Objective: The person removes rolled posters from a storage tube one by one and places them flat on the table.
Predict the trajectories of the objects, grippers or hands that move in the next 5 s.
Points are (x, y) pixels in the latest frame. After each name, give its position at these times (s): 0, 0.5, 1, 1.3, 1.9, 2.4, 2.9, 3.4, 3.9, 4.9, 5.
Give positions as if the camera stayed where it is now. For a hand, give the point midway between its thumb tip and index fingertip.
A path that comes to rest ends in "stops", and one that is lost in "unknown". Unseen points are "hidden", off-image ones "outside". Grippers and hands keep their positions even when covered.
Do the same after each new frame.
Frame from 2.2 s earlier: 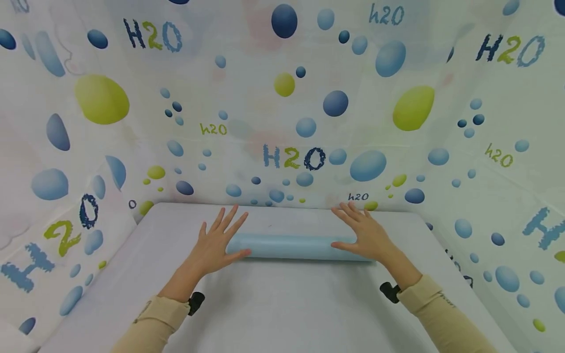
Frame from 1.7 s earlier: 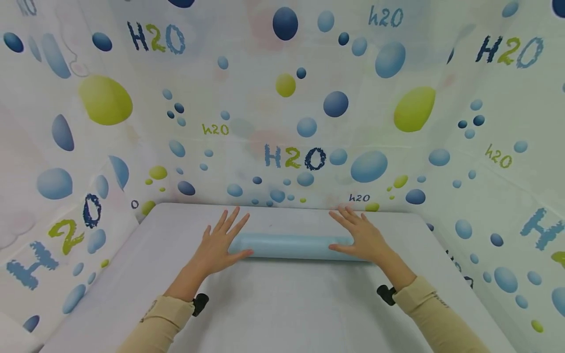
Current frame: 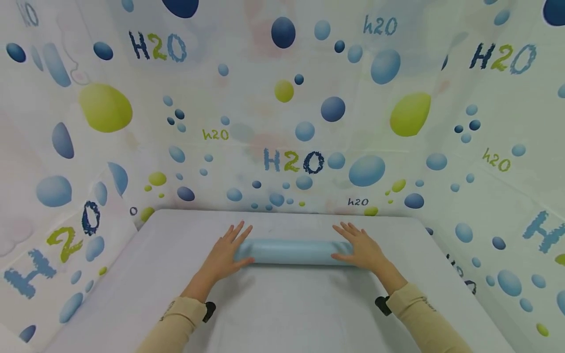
light blue storage tube: (299, 252) (299, 252) (299, 252) (299, 252) (299, 250) (299, 250) (300, 251) (301, 256) (302, 261) (305, 269) (305, 270)
left hand: (245, 243) (244, 245) (247, 243) (247, 244) (247, 246) (247, 248) (247, 249) (247, 253) (248, 257) (248, 266) (248, 267)
right hand: (326, 241) (326, 245) (327, 246) (327, 248) (328, 250) (329, 251) (329, 251) (331, 255) (333, 261) (336, 269) (336, 270)

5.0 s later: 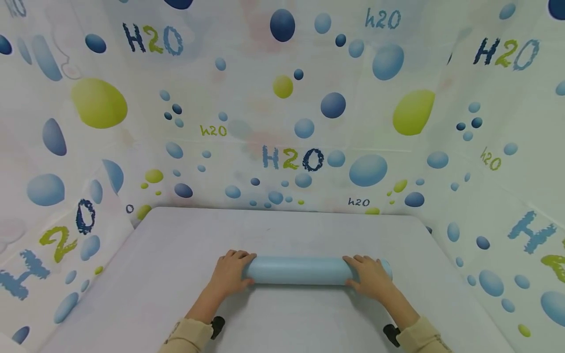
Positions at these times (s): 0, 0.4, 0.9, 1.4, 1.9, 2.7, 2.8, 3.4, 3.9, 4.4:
light blue storage tube: (307, 271) (309, 275) (309, 276) (311, 280) stops
right hand: (338, 270) (340, 273) (341, 274) (342, 278) (342, 278) (336, 278) (334, 278) (324, 279) (317, 279) (308, 280)

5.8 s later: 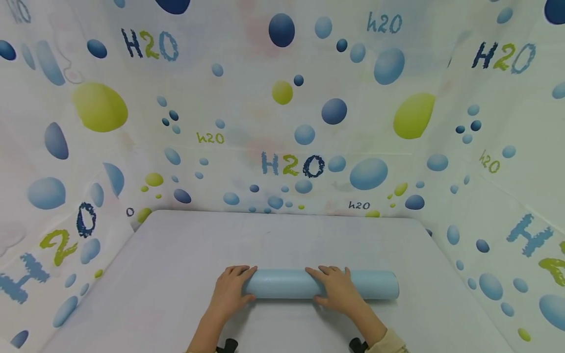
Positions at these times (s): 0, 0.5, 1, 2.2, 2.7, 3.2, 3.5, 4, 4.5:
left hand: (249, 283) (248, 283) (242, 274) (217, 278) stops

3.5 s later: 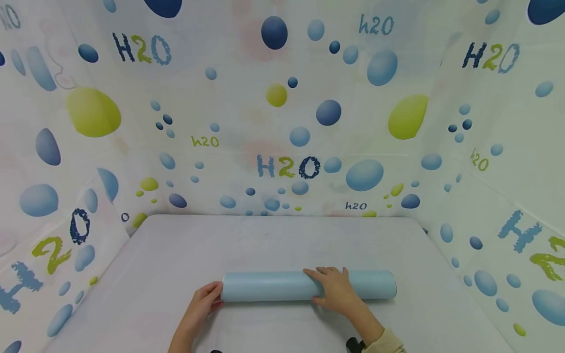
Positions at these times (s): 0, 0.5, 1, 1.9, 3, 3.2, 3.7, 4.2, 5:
light blue storage tube: (309, 285) (309, 285) (309, 286) (309, 286) (316, 286) (319, 286) (327, 286) (335, 287) (337, 286)
left hand: (217, 284) (216, 284) (217, 286) (209, 286) (205, 286) (205, 285) (204, 285) (203, 285) (198, 284)
right hand: (301, 285) (302, 285) (302, 285) (301, 284) (309, 285) (312, 285) (319, 285) (327, 286) (328, 286)

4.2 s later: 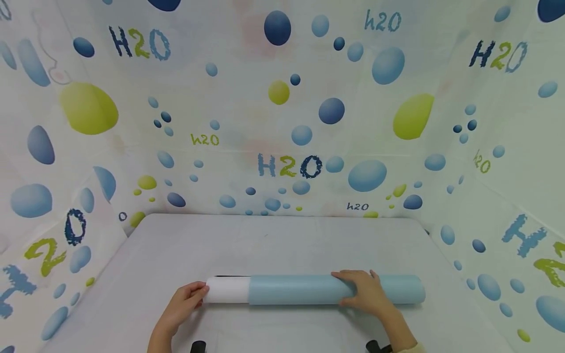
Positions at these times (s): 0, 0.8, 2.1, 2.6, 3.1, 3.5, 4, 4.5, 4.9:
light blue storage tube: (336, 289) (338, 288) (355, 290) (355, 289) (355, 290) (355, 290) (355, 291) (357, 290) (362, 291)
left hand: (202, 287) (198, 286) (196, 287) (194, 286) (228, 273) (253, 287) stops
right hand: (328, 288) (330, 288) (346, 290) (346, 289) (346, 290) (346, 290) (346, 290) (348, 290) (353, 291)

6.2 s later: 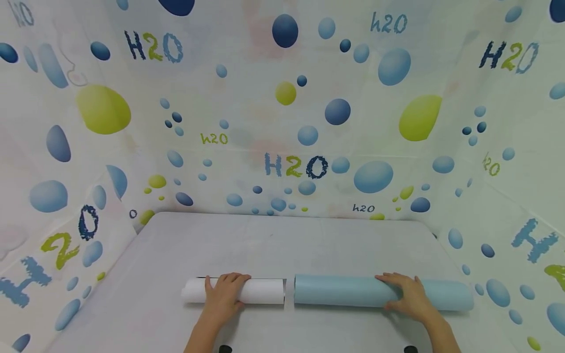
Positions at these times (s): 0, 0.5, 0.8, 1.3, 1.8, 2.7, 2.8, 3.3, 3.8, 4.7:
light blue storage tube: (383, 292) (385, 287) (385, 283) (386, 273) (390, 264) (400, 253) stops
right hand: (373, 293) (374, 286) (374, 282) (374, 271) (377, 261) (388, 250) (388, 250) (388, 250) (375, 245) (341, 252)

